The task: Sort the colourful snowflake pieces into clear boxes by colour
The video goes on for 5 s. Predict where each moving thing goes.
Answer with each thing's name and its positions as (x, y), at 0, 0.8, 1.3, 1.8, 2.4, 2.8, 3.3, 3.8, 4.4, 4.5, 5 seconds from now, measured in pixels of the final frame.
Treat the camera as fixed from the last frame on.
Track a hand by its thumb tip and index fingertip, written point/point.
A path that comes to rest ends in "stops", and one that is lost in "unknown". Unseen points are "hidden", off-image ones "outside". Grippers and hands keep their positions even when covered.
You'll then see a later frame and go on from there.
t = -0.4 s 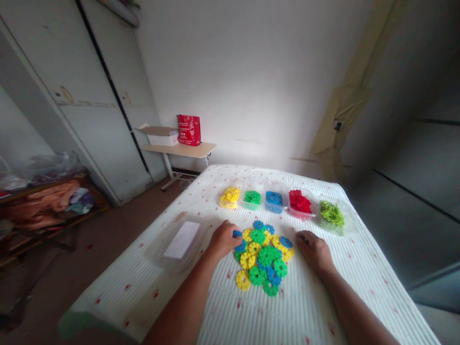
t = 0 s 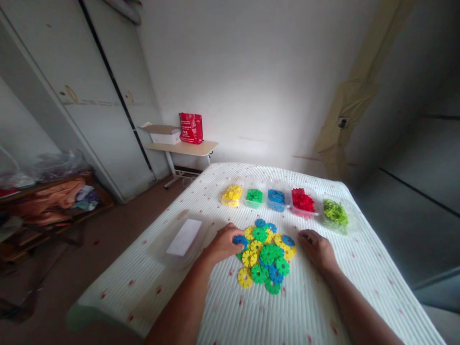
small stack of blue snowflake pieces: (239, 240) (243, 238) (277, 195) hidden hidden hidden hidden hidden hidden hidden hidden
blue snowflake piece: (288, 241) (288, 241) (288, 241) (288, 241) (288, 241) (292, 239) (296, 237) (299, 235) stops
left hand: (239, 246)/(244, 237) (243, 246)/(247, 237) (279, 197)/(275, 185) (232, 231)/(237, 233) stops
right hand: (302, 238)/(298, 238) (302, 239)/(297, 238) (303, 238)/(297, 238) (302, 239)/(297, 238) (296, 242)/(290, 241) (297, 244)/(289, 242) (287, 248)/(277, 238) (286, 255)/(278, 243) (288, 258)/(286, 250) (288, 259)/(288, 252) (297, 260)/(291, 248)

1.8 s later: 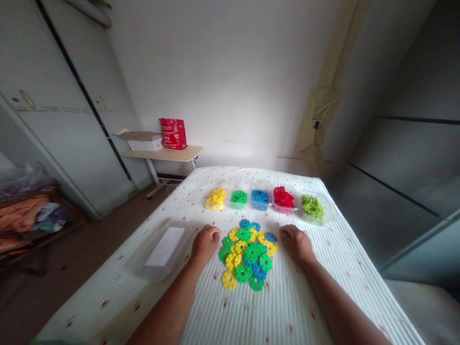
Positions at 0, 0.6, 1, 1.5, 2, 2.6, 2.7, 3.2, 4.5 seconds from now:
blue snowflake piece: (271, 237) (271, 237) (274, 235) (278, 233) (281, 231) stops
right hand: (285, 234)/(281, 234) (278, 237)/(273, 237) (279, 239)/(272, 238) (270, 244)/(260, 235) (270, 251)/(262, 241) (272, 254)/(270, 246) (272, 255)/(272, 247) (280, 255)/(274, 243) (271, 251)/(266, 240)

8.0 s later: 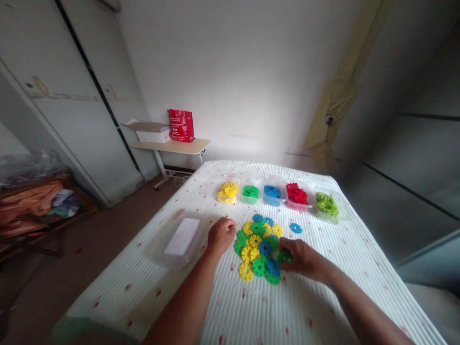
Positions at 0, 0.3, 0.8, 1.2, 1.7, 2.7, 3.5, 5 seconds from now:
small stack of green snowflake pieces: (284, 256) (269, 209) hidden hidden hidden hidden hidden hidden
pile of mixed-colour snowflake pieces: (259, 249) (259, 249) (259, 249) (260, 250) (262, 250) (264, 250) (266, 248) (269, 248)
left hand: (231, 227)/(236, 227) (231, 227)/(236, 227) (232, 227)/(237, 227) (257, 246)/(261, 235) (245, 235)/(253, 225) (251, 240)/(261, 239) (259, 249)/(265, 237) (259, 247)/(265, 237)
right hand: (284, 266)/(284, 259) (263, 215)/(268, 211) (264, 220)/(257, 219) (274, 236)/(266, 235) (294, 242)/(289, 244) (284, 254)/(279, 247) (303, 254)/(298, 252) (302, 246)/(294, 238)

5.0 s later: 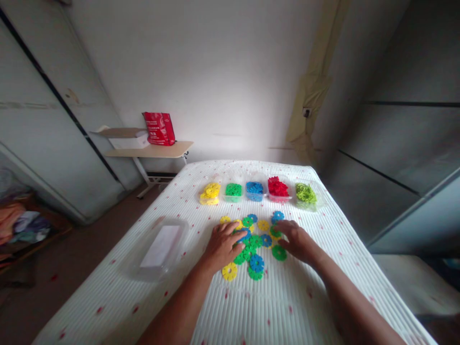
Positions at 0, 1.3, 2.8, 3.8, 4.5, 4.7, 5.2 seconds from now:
left hand: (241, 245)/(247, 233) (223, 228)/(230, 224) (215, 223)/(219, 222) (214, 225)/(218, 222) (219, 239)/(224, 227) (220, 239)/(223, 229) (216, 230)/(213, 226)
right hand: (283, 237)/(275, 231) (293, 226)/(288, 227) (277, 219)/(277, 214) (285, 212)/(284, 216) (291, 218)/(290, 220) stops

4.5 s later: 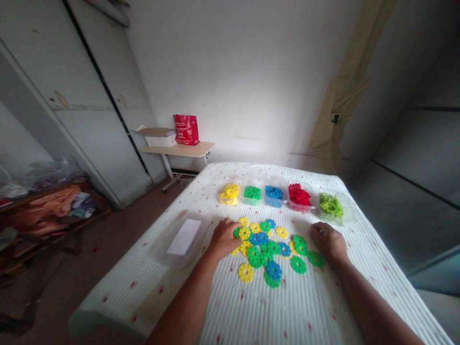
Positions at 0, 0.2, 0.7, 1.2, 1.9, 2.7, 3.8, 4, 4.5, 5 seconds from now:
small stack of green snowflake pieces: (236, 232) (235, 232) (233, 226) (246, 231) (248, 233) (252, 228) (263, 222) (259, 219) (268, 226) (262, 222)
left hand: (237, 239)/(242, 228) (237, 239)/(241, 230) (233, 230)/(231, 225) (246, 239)/(249, 226) (249, 239)/(254, 227) (252, 231)/(256, 224) (265, 227)/(266, 219) (262, 223)/(262, 216) (267, 231)/(270, 225) (264, 227)/(266, 219)

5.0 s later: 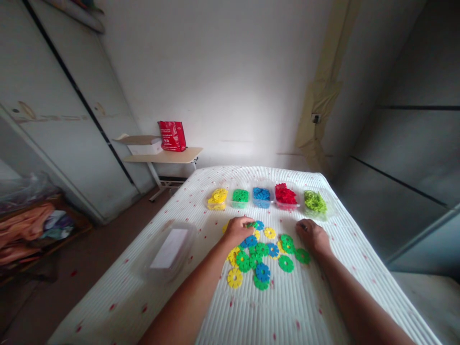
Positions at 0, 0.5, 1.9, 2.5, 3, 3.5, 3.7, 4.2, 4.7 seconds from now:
small stack of green snowflake pieces: (250, 224) (242, 190) hidden hidden hidden hidden hidden hidden hidden
blue snowflake piece: (272, 249) (272, 249) (272, 249) (268, 227) (259, 225) (262, 193) hidden hidden hidden
blue snowflake piece: (259, 225) (259, 225) (259, 225) (259, 225) (258, 227) (261, 194) hidden hidden hidden
left hand: (252, 230)/(254, 222) (243, 194)/(243, 186) (217, 234)/(224, 231) (217, 234)/(224, 232) (217, 235)/(224, 232) (216, 234)/(223, 231) (216, 234)/(223, 232) (216, 235)/(223, 232) (227, 235)/(224, 226)
right hand: (300, 227)/(297, 229) (300, 227)/(298, 229) (272, 255)/(271, 250) (269, 234)/(261, 225) (261, 230)/(259, 222) (264, 192)/(262, 184) (273, 202)/(272, 202) (303, 227)/(301, 228) (301, 228)/(299, 228)

